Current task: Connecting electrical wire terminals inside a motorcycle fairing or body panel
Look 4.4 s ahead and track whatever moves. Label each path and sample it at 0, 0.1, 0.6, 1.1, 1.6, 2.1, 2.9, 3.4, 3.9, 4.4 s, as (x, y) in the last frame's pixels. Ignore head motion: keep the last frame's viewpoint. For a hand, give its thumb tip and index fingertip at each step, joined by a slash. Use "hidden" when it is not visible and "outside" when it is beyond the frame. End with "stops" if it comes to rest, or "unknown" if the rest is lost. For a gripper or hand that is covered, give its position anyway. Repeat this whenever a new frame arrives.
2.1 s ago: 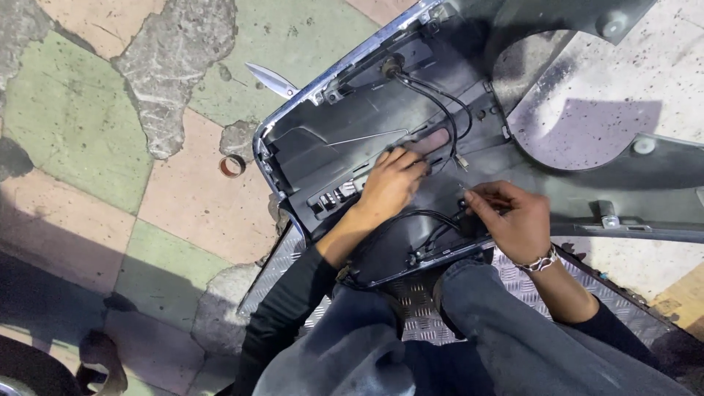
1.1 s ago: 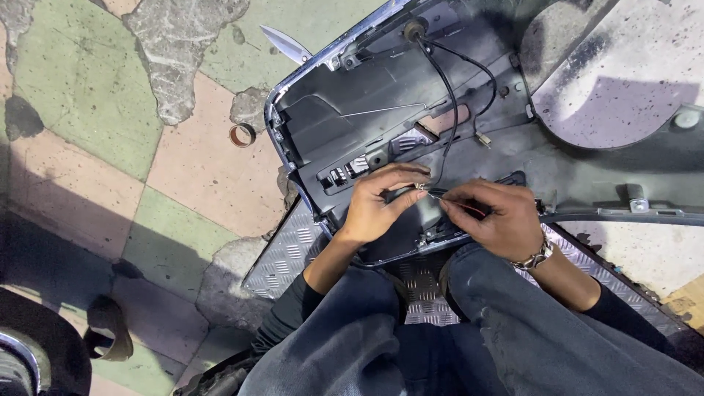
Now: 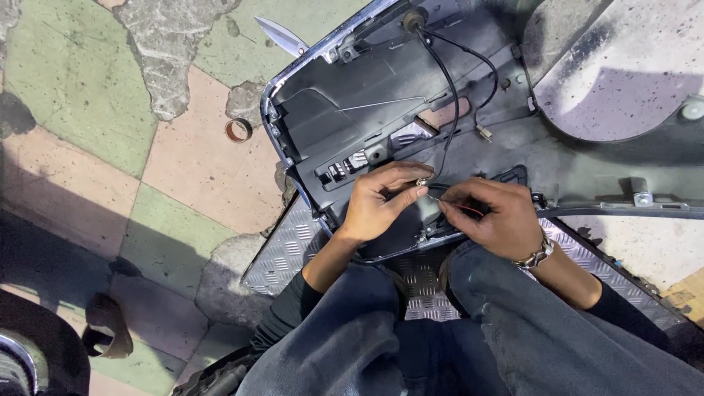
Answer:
white plastic connector on black cable: (422, 181) (424, 182) (428, 185) (450, 185) (468, 171) (456, 164) (432, 174) (430, 178) stops
thin metal rod with bent end: (381, 102) (381, 102) (381, 102) (381, 102) (395, 95) (370, 202) (361, 200) (366, 212) (368, 217) (373, 225)
short red wire with metal terminal: (460, 206) (460, 206) (452, 191) hidden hidden hidden hidden hidden hidden hidden
left hand: (424, 189)/(428, 170) (425, 189)/(427, 171) (433, 198)/(423, 179) (404, 159)/(401, 158) (363, 126)/(363, 117) (428, 190)/(421, 182) (403, 191)/(399, 186) (409, 196)/(408, 192) (409, 198)/(410, 194) (410, 202)/(412, 199)
right hand: (445, 204)/(448, 201) (446, 204)/(448, 200) (455, 188)/(445, 181) (452, 189)/(451, 181) (481, 162)/(464, 167) (467, 144)/(448, 166) (428, 182)/(433, 165) (433, 181)/(433, 172) (429, 185)/(431, 175) (428, 186)/(430, 178)

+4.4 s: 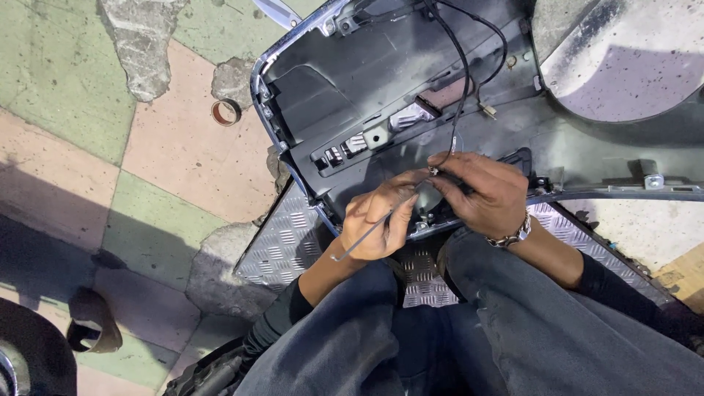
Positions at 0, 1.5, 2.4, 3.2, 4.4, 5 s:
white plastic connector on black cable: (433, 172) (439, 175) (437, 179) (432, 180) (454, 150) (422, 136)
thin metal rod with bent end: (380, 221) (371, 219) (381, 235) (373, 178) (385, 210) (362, 200)
short red wire with metal terminal: hidden (465, 156) (461, 158) hidden hidden (520, 146)
left hand: (416, 193)/(417, 189) (422, 195)/(417, 193) (424, 200)/(423, 197) (413, 181)/(416, 178) (433, 175)/(430, 173) (401, 161)/(398, 161)
right hand: (432, 174)/(435, 166) (435, 178)/(442, 172) (436, 175)/(437, 168) (435, 176)/(437, 172) (469, 135)/(464, 155) (497, 178)/(512, 175)

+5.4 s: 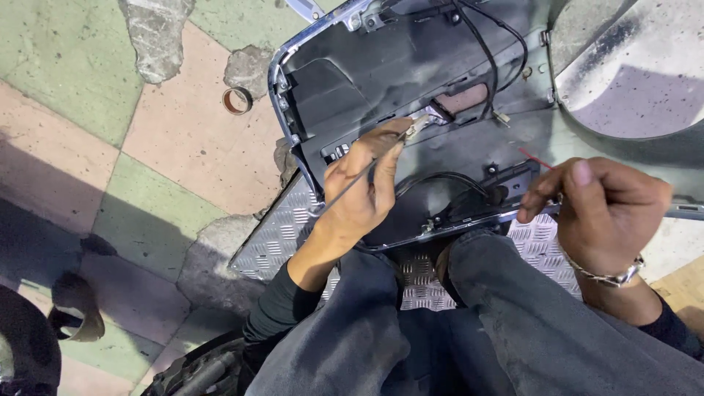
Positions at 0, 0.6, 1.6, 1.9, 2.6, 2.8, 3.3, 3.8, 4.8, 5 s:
white plastic connector on black cable: (417, 129) (441, 150) (464, 170) (458, 173) (454, 170) (453, 169) (450, 172) stops
thin metal rod with bent end: (357, 178) (382, 193) (390, 229) (398, 234) (420, 247) (421, 247) (423, 255) (395, 236) (398, 243) (400, 242)
short red wire with metal terminal: (533, 157) hidden (463, 129) (459, 130) (462, 129) (461, 127) (462, 132) (458, 133) stops
left hand: (399, 147)/(392, 155) (420, 169)/(418, 170) (443, 193)/(442, 185) (443, 192)/(445, 187) (442, 187)/(450, 186) (443, 189)/(450, 187) (442, 191)/(448, 194) (436, 196)/(439, 189) stops
right hand: (564, 172)/(546, 193) (447, 166)/(454, 122) (450, 168)/(451, 157) (448, 167)/(448, 156) (443, 164)/(448, 155) (444, 164)/(448, 154) (444, 163)/(447, 154) (441, 168)/(444, 160) stops

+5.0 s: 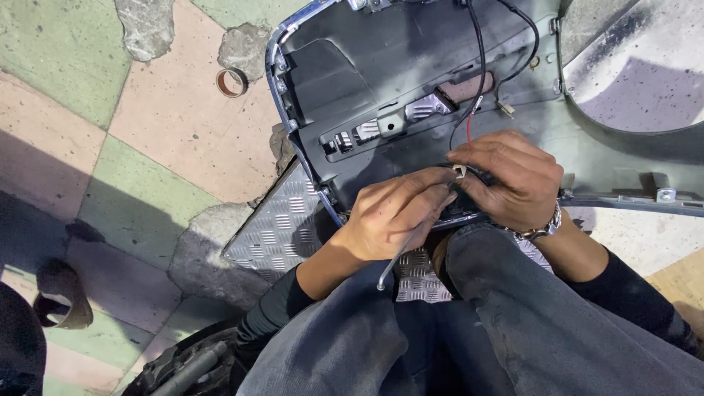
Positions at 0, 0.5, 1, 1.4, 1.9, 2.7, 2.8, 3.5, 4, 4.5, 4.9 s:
white plastic connector on black cable: (459, 171) (494, 142) (478, 168) (478, 165) (462, 165) (451, 169) (451, 169) (455, 168) (453, 169) (449, 173) (494, 155)
thin metal rod with bent end: (409, 239) (375, 194) (386, 179) (392, 184) (406, 212) (408, 195) (409, 195) (405, 206) (409, 206) (411, 204) (368, 196)
short red wire with metal terminal: (469, 126) (496, 106) (453, 171) (452, 164) (450, 155) (449, 152) (449, 152) (448, 158) (447, 160) (441, 160) (479, 143)
left hand: (449, 188)/(450, 186) (426, 175)/(415, 170) (434, 178)/(433, 170) (447, 174)/(446, 166) (448, 175)/(447, 165) (442, 169)/(441, 168) (445, 171)/(440, 170) (442, 173)/(442, 170) (443, 171)/(441, 169) (447, 174)/(440, 172) (407, 164)/(403, 163)
right hand: (448, 162)/(454, 156) (494, 132)/(488, 128) (486, 158)/(474, 173) (489, 150)/(470, 168) (479, 157)/(473, 180) (462, 161)/(467, 185) (462, 162)/(467, 185) (471, 160)/(468, 186) (464, 160)/(464, 185) (460, 164)/(461, 188) (510, 152)/(498, 151)

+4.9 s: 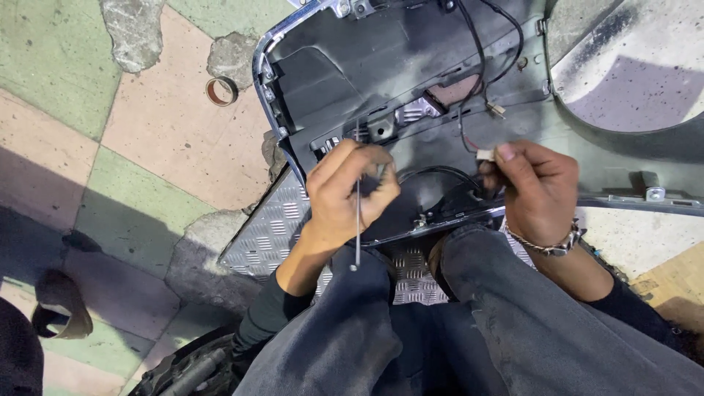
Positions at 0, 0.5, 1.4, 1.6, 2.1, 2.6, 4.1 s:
white plastic connector on black cable: (485, 155) (462, 164) (452, 169) (458, 163) (456, 173) (455, 178) (459, 180)
thin metal rod with bent end: (359, 200) (400, 208) (401, 216) (356, 204) (356, 196) (375, 226) (390, 242)
short red wire with metal terminal: (471, 143) (451, 153) (446, 155) (474, 137) (474, 137) (473, 141) (484, 141)
left hand: (397, 167)/(393, 167) (443, 173)/(442, 165) (438, 175)/(437, 172) (409, 168)/(409, 154) (393, 179)/(408, 157) (422, 205)/(435, 193) (432, 212)/(430, 207)
right hand: (501, 151)/(489, 151) (480, 154)/(471, 170) (466, 163)/(463, 185) (455, 162)/(464, 163) (449, 166)/(452, 156) (448, 174)/(454, 164) (445, 168)/(464, 168)

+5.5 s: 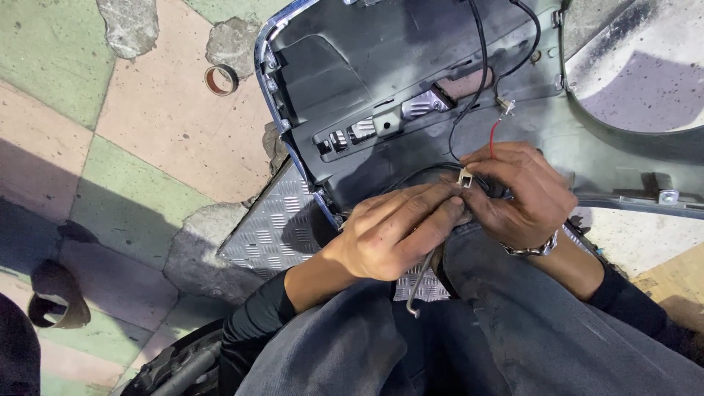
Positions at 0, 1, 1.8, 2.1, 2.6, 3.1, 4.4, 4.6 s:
white plastic connector on black cable: (465, 178) (458, 184) (493, 140) (486, 155) (470, 161) (458, 160) (458, 158) (476, 147)
thin metal rod with bent end: (431, 255) (422, 261) (398, 174) (424, 169) (419, 173) (408, 155) (404, 152) (401, 149)
short red wire with metal terminal: (492, 134) (462, 151) (498, 122) (477, 134) (474, 125) (477, 126) (482, 124) (504, 121)
left hand: (454, 208)/(464, 206) (445, 214)/(454, 218) (419, 152)/(429, 143) (452, 173)/(446, 160) (455, 175)/(451, 163) (442, 166)/(434, 163) (438, 160)/(433, 155) (434, 163)/(431, 161)
right hand: (452, 171)/(470, 167) (446, 183)/(457, 176) (479, 143)/(484, 147) (498, 138)/(492, 148) (486, 154)/(479, 147) (463, 160)/(468, 146) (461, 161)/(467, 152) (473, 153)/(483, 144)

